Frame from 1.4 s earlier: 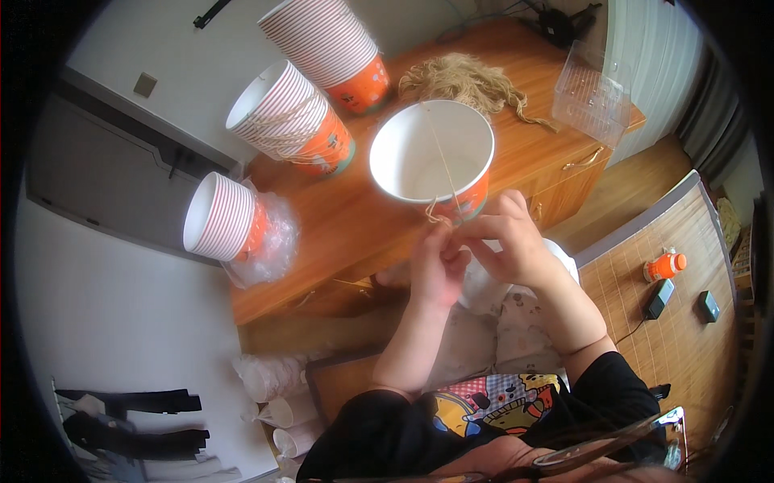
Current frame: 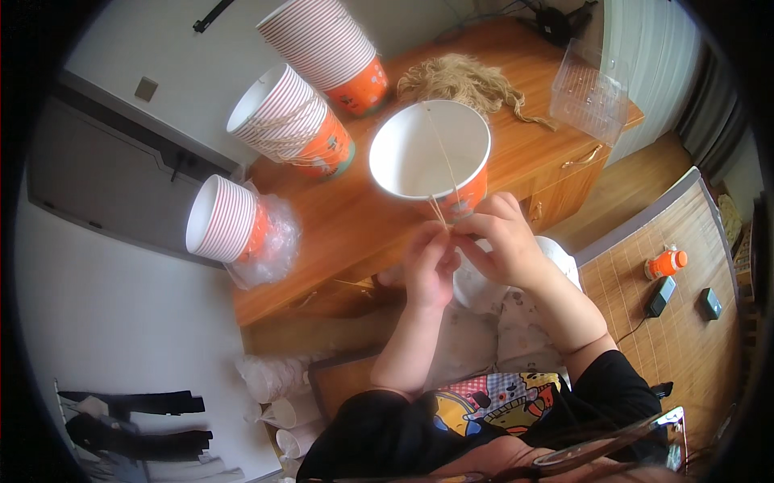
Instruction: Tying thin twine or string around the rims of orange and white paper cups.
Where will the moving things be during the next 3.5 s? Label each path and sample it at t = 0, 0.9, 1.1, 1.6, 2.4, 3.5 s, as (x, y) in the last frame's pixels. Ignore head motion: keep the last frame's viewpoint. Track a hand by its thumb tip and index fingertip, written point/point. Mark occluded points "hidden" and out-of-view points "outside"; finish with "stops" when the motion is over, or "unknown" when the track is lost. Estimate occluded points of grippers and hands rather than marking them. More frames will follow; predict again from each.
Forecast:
orange and white paper cup: (432, 158) (435, 158) (439, 156) (438, 157) (441, 158) (436, 177)
thin piece of twine: (457, 196) (455, 197) (471, 196) (475, 187) (481, 191) (520, 173)
left hand: (436, 230)/(443, 228) (422, 203)/(429, 212) (419, 205)/(424, 215) (423, 210)/(436, 210) (430, 210)/(442, 210) (414, 237)/(415, 231)
right hand: (460, 242)/(461, 228) (472, 253)/(467, 251) (481, 251)/(474, 246) (453, 233)/(452, 215) (454, 246)/(448, 231) (507, 190)/(518, 183)

